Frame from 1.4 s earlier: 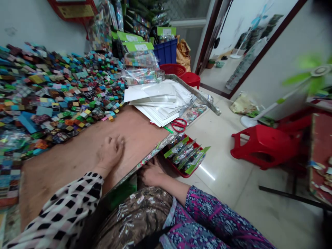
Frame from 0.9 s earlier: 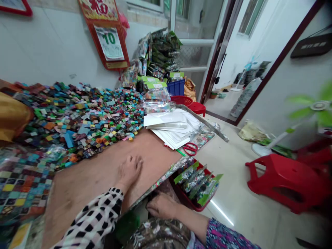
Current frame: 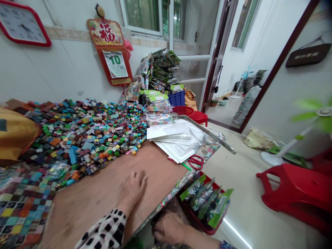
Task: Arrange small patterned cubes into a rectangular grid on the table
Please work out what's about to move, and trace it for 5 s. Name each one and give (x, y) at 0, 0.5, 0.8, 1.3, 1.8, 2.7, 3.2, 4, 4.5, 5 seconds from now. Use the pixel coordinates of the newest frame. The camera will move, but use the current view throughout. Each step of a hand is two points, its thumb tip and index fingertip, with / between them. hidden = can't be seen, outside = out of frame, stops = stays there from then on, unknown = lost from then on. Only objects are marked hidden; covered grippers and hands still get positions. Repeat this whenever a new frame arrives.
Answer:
left hand: (145, 177)/(143, 172) (147, 176)/(142, 170) (147, 176)/(143, 170) (146, 177)/(143, 171) (144, 177)/(143, 171) (142, 174)/(140, 170) (145, 175)/(143, 169) (145, 182)/(148, 180) (147, 184)/(151, 182) unknown
right hand: (156, 236)/(157, 235) (156, 230)/(158, 231) (155, 229)/(156, 230) (154, 228)/(155, 225) unknown

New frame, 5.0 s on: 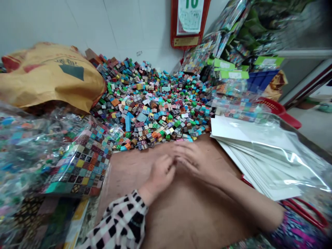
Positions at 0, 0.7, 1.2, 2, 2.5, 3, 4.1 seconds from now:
orange-spotted brown cube: hidden hidden hidden (173, 208) (170, 223) stops
right hand: (183, 160)/(174, 152) (154, 119)/(158, 110) (156, 143)/(154, 128) (158, 179)/(153, 161) (225, 168)/(216, 160) (177, 180)/(173, 161) (164, 193)/(159, 173)

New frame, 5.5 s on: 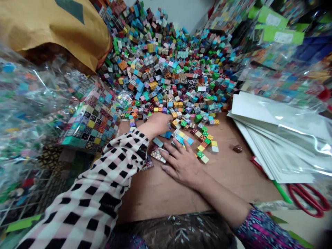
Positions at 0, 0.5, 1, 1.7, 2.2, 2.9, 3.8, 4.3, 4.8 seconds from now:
block of maroon, white and gold lattice cubes: (158, 154) (161, 154) (158, 179) stops
strip of blue, grey and white cubes: hidden hidden (162, 143) (156, 145) (154, 143) (154, 143) (154, 147) (161, 144) (160, 145)
block of bright blue and yellow cubes: (183, 137) (180, 136) (180, 149) hidden hidden hidden hidden (186, 155) (186, 155)
left hand: (169, 128)/(171, 123) (168, 131)/(171, 123) (158, 147)/(162, 137) (151, 153)/(157, 137) (151, 156)/(154, 138) (147, 152)/(146, 139) (148, 152)/(149, 148) (152, 150)/(153, 147) (150, 153)/(153, 145)
right hand: (163, 166)/(160, 152) (182, 140)/(178, 131) (186, 144)/(178, 137) (164, 150)/(160, 141) (162, 141)/(165, 140) (165, 146)/(166, 144) (162, 146)/(160, 148) (170, 144)/(166, 139) (169, 151)/(173, 148)

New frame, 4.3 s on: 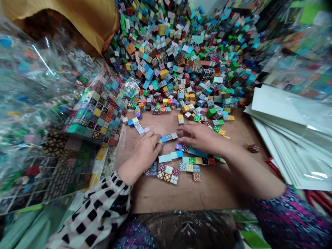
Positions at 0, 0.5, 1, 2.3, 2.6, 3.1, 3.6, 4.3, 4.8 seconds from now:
yellow and white cube pair: (181, 119) (181, 119) (181, 119) (181, 119) (181, 119) (181, 119) (181, 125) (174, 139) (174, 140)
block of bright blue and yellow cubes: (196, 151) (196, 151) (196, 151) (196, 151) (196, 151) (196, 151) (196, 151) (188, 153) (192, 149)
strip of purple and orange cubes: (181, 147) (180, 143) (176, 145) (168, 147) (163, 146) (160, 142) (159, 141) hidden hidden
left hand: (160, 143)/(160, 140) (157, 146)/(161, 138) (162, 146)/(166, 137) (157, 147)/(167, 141) (159, 152)/(166, 141) (161, 144)/(161, 137) (160, 143)/(160, 134) (162, 144)/(164, 133) (169, 144)/(168, 133)
right hand: (179, 138)/(175, 133) (177, 146)/(182, 142) (173, 146)/(178, 143) (169, 146)/(167, 145) (166, 146)/(169, 143) (188, 122)/(182, 122) (185, 128)/(181, 125) (176, 140)/(178, 137) (199, 151)/(193, 142)

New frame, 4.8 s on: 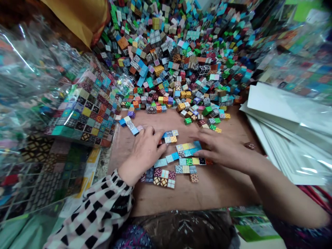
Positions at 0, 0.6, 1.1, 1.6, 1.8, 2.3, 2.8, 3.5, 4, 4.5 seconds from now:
yellow and white cube pair: (171, 140) (171, 138) (166, 140) (166, 139) (164, 141) (163, 142) (163, 142) (164, 141) (164, 141) (167, 141)
pale blue cube pair: (161, 163) (164, 161) (165, 160) (166, 158) (169, 151) stops
block of bright blue and yellow cubes: (189, 149) (183, 149) (190, 142) hidden hidden hidden hidden hidden hidden (207, 142)
left hand: (165, 144)/(164, 132) (168, 142)/(168, 131) (161, 144)/(162, 132) (160, 143)/(162, 131) (158, 144)/(160, 133) (161, 149)/(162, 131) (155, 148)/(158, 131) (161, 144)/(161, 133) (163, 144)/(162, 133) (168, 142)/(166, 132)
right hand: (195, 150)/(189, 141) (184, 155)/(178, 141) (190, 147)/(191, 140) (177, 152)/(175, 147) (180, 147)/(182, 145) (179, 144)/(181, 142) (178, 143)/(181, 142) (177, 143)/(180, 140) (177, 143)/(176, 136) (172, 155)/(167, 153)

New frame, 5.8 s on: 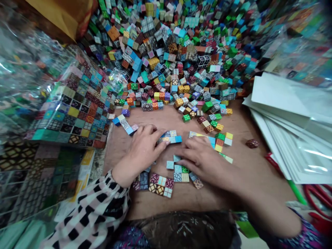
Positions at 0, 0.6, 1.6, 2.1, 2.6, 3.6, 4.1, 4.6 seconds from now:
block of maroon, white and gold lattice cubes: (161, 185) (161, 185) (161, 185) (166, 189) (166, 192) (161, 190) stops
yellow and white cube pair: (165, 140) (164, 143) (164, 143) (162, 145) stops
block of bright blue and yellow cubes: (205, 140) (191, 140) (193, 141) (194, 143) stops
strip of yellow, black and orange cubes: hidden (197, 164) (200, 162) (200, 162) (195, 163) (201, 167) (204, 169) (204, 169)
left hand: (167, 141)/(166, 131) (169, 147)/(169, 133) (167, 147)/(168, 135) (174, 177)/(177, 155) (177, 182)/(174, 162) (138, 165)/(145, 154) (134, 168)/(142, 153) (135, 143)/(145, 135)
right hand: (180, 158)/(177, 154) (193, 145)/(189, 140) (195, 147)/(193, 142) (217, 164)/(207, 155) (205, 165)/(196, 155) (193, 173)/(193, 171) (145, 172)/(146, 160) (148, 173)/(148, 161)

